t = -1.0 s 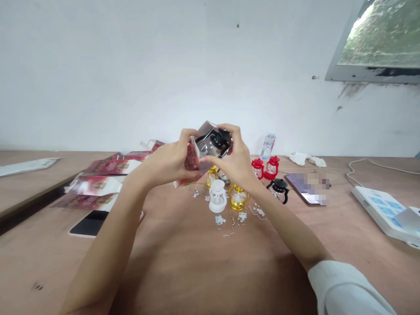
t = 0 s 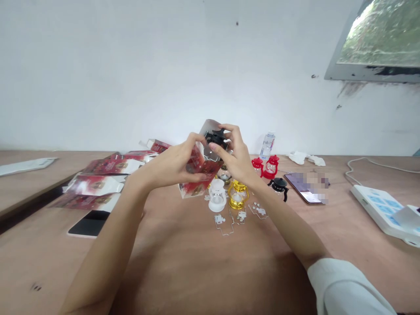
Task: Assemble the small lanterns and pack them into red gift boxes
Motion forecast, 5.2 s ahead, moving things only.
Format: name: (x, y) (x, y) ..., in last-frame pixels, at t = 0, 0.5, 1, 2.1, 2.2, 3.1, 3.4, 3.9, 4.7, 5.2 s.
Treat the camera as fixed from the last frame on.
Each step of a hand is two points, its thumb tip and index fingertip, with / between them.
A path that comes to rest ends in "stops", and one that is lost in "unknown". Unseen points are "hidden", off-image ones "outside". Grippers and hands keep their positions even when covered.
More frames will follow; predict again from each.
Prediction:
black lantern: (215, 142) (213, 144) (211, 157) (208, 152) (208, 153) (209, 167) (211, 164) (216, 150) hidden hidden
red gift box: (199, 168) (201, 175) (202, 174) (208, 169) (206, 172) (205, 183) (206, 181) (214, 168) (208, 168) (208, 168)
left hand: (208, 177)/(205, 150) (206, 179)/(203, 153) (207, 179)/(202, 151) (207, 169)/(210, 120) (208, 172)/(213, 122) (203, 182)/(227, 153) (206, 180)/(224, 159) (213, 167)/(207, 139) (209, 165)/(206, 132) (210, 165)/(204, 138)
right hand: (210, 146)/(217, 128) (207, 149)/(211, 132) (206, 162)/(210, 152) (232, 134)/(232, 113) (226, 140)/(235, 107) (219, 137)/(205, 136) (220, 139)/(203, 139) (220, 141)/(203, 132) (217, 145)/(199, 136) (217, 146)/(200, 138)

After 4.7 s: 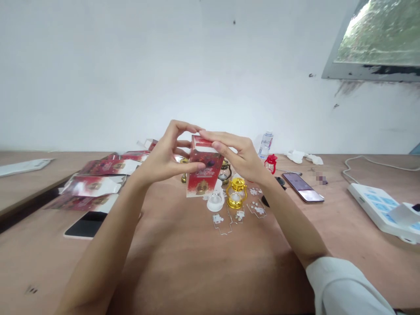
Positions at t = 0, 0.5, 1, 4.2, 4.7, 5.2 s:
red gift box: (204, 168) (204, 168) (202, 166) (202, 146) stops
white lantern: (215, 199) (215, 199) (215, 199) (215, 199) (210, 188) (214, 200)
left hand: (206, 165)/(202, 132) (206, 165)/(201, 137) (201, 155)/(196, 130) unknown
right hand: (213, 145)/(195, 135) (214, 146)/(196, 138) (203, 169)/(192, 138) (214, 192)/(203, 184) (214, 191)/(210, 186) (226, 217)/(230, 211)

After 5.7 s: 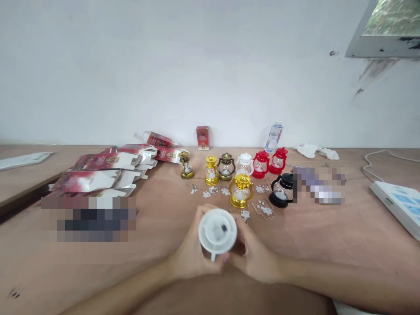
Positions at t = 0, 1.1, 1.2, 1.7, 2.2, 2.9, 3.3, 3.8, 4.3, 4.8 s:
white lantern: (217, 234) (206, 206) (208, 208) (211, 211) (215, 220) (208, 206) (209, 206) (211, 210) (215, 219) (208, 207)
left hand: (223, 250)/(217, 219) (213, 215)/(207, 192) (213, 218)/(208, 193) (215, 221)/(212, 192) (213, 227)/(222, 198) (207, 219)/(203, 195) (207, 220)/(203, 195) (209, 222)/(208, 197) (215, 230)/(217, 205) (206, 221)/(206, 196)
right hand: (223, 255)/(223, 225) (223, 224)/(218, 221) (222, 226)/(217, 223) (224, 230)/(224, 231) (231, 223)/(226, 229) (222, 224)/(217, 219) (222, 223)/(221, 223) (223, 229)/(224, 230) (227, 221)/(225, 222) (228, 217)/(226, 219)

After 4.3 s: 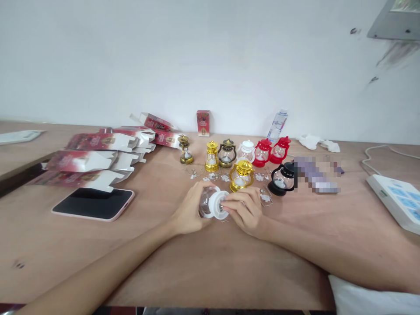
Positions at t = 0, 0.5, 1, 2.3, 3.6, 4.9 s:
white lantern: (214, 203) (207, 192) (203, 187) (215, 205) (208, 191) (214, 201)
left hand: (213, 214)/(216, 190) (204, 205)/(205, 181) (210, 197)/(201, 176) (212, 217)/(216, 193) (210, 201)/(206, 181) (212, 211)/(215, 188)
right hand: (225, 205)/(224, 206) (226, 201)/(224, 204) (224, 204)/(223, 208) (233, 211)/(225, 216) (233, 199)/(226, 197) (237, 204)/(223, 207)

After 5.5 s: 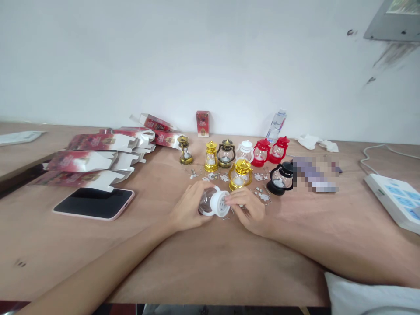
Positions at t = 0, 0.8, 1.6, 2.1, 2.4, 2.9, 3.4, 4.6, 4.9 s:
white lantern: (214, 202) (213, 198) (206, 190) (208, 191) (209, 192) (212, 196) (214, 202) (214, 206) (214, 207)
small white battery cover: hidden hidden (232, 236) (223, 225) (223, 217) (229, 214) (225, 209) stops
left hand: (212, 212)/(216, 190) (209, 209)/(214, 187) (209, 199)/(204, 180) (208, 201)/(205, 180) (208, 203)/(208, 182) (209, 208)/(212, 185) (209, 213)/(216, 189) (209, 216)/(219, 194) (210, 217)/(219, 195)
right hand: (233, 203)/(226, 204) (234, 204)/(223, 208) (233, 248)/(228, 237) (226, 234)/(229, 233) (229, 223)/(226, 227) (236, 211)/(231, 219) (233, 216)/(227, 213) (228, 207)/(225, 208) (229, 208)/(225, 210)

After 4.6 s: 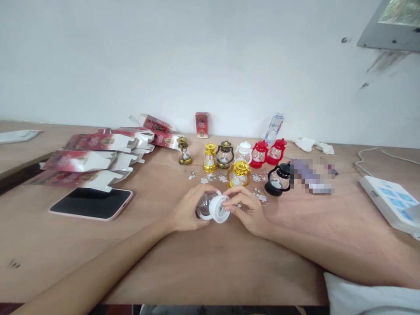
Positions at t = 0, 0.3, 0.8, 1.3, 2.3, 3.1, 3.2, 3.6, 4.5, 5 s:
white lantern: (213, 207) (213, 207) (213, 208) (212, 208) (204, 188) (209, 206) (210, 205) (210, 210) stops
left hand: (208, 217)/(218, 195) (209, 217)/(218, 196) (209, 218)/(218, 196) (210, 219)/(218, 197) (207, 196)/(206, 182) (213, 214)/(217, 195) (212, 214)/(217, 196) (211, 217)/(217, 201) (212, 219)/(218, 202) (213, 216)/(216, 198)
right hand: (227, 207)/(223, 209) (227, 208)/(223, 210) (227, 208)/(224, 210) (223, 210)/(226, 212) (228, 202)/(220, 202) (226, 210)/(221, 210) (226, 210)/(221, 210) (225, 215)/(221, 217) (226, 214)/(224, 217) (226, 212)/(223, 213)

